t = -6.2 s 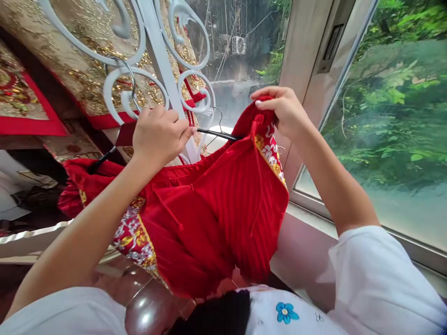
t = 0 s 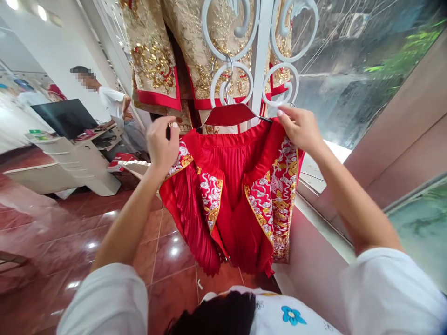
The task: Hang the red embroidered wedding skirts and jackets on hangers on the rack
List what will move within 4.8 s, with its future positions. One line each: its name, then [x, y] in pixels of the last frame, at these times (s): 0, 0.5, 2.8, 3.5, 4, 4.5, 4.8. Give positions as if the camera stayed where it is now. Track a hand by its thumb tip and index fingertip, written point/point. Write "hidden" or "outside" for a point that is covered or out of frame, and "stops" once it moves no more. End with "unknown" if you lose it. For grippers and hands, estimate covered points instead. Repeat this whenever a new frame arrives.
red embroidered pleated skirt: [234, 195] [234, 194] [232, 185] [234, 182] [231, 181] [233, 175] [233, 175]
left hand: [175, 128]/[179, 130] [207, 191]/[205, 178] [232, 225]/[231, 227] [228, 232]/[229, 237] [227, 226]/[227, 229] [230, 197]/[229, 191] [228, 197]/[231, 196]
right hand: [280, 113]/[272, 114] [264, 195]/[264, 181] [244, 222]/[238, 223] [227, 225]/[228, 231] [222, 203]/[218, 213] [230, 183]/[236, 186] [232, 180]/[237, 182]

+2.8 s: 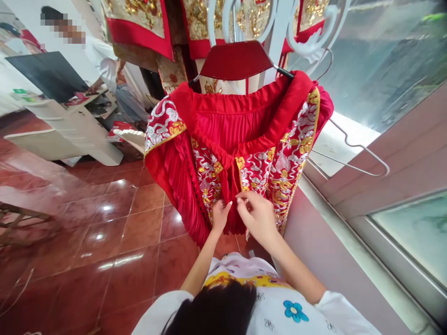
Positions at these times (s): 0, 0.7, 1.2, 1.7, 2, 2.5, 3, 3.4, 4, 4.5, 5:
red embroidered pleated skirt: [234, 163] [235, 159] [232, 157] [235, 151] [235, 151] [230, 160] [230, 157] stops
left hand: [231, 203]/[230, 205] [226, 210]/[227, 214] [225, 204]/[226, 206] [230, 175]/[229, 168] [228, 175]/[231, 175] [226, 194]/[227, 195] [218, 185]/[223, 190] [224, 184]/[221, 180] [219, 191]/[218, 187] [165, 195]/[185, 202] [229, 192]/[232, 190]
right hand: [244, 204]/[237, 205] [226, 203]/[226, 210] [221, 182]/[216, 192] [232, 160]/[238, 164] [233, 157]/[239, 159] [230, 173]/[231, 180] [230, 191]/[235, 196] [231, 197]/[232, 202] [225, 199]/[232, 204] [231, 197]/[241, 198] [231, 195]/[240, 193]

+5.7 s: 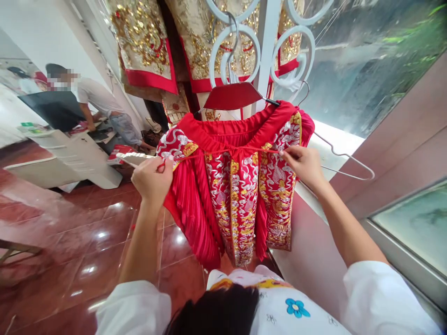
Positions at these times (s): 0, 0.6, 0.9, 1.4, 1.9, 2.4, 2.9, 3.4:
left hand: [168, 159]/[158, 175] [225, 158]/[226, 159] [221, 146]/[217, 148] [202, 150]/[204, 152] [234, 141]/[233, 141] [236, 146]/[237, 146] [213, 147]/[214, 148] [220, 144]/[214, 143]
right hand: [281, 154]/[283, 160] [252, 151]/[248, 154] [252, 149]/[250, 154] [262, 161]/[260, 164] [239, 142]/[233, 144] [242, 141]/[234, 148] [257, 141]/[260, 143] [253, 146]/[260, 142]

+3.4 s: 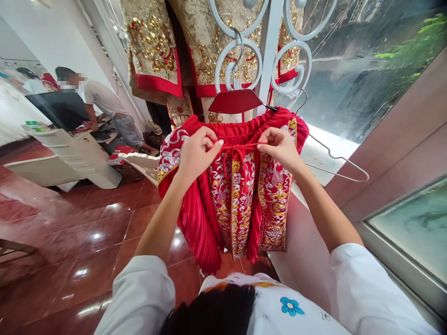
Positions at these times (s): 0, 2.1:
left hand: [223, 144]/[217, 143] [180, 118]/[181, 118]
right hand: [254, 147]/[261, 143] [293, 121]/[296, 127]

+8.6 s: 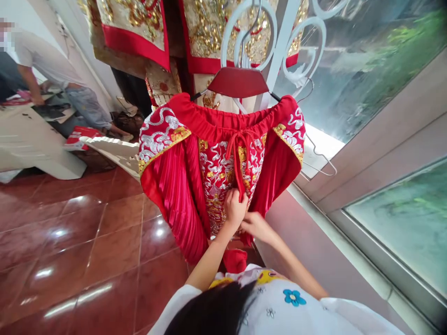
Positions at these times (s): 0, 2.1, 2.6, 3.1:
red embroidered jacket: [235, 261] hidden [187, 289] [142, 289]

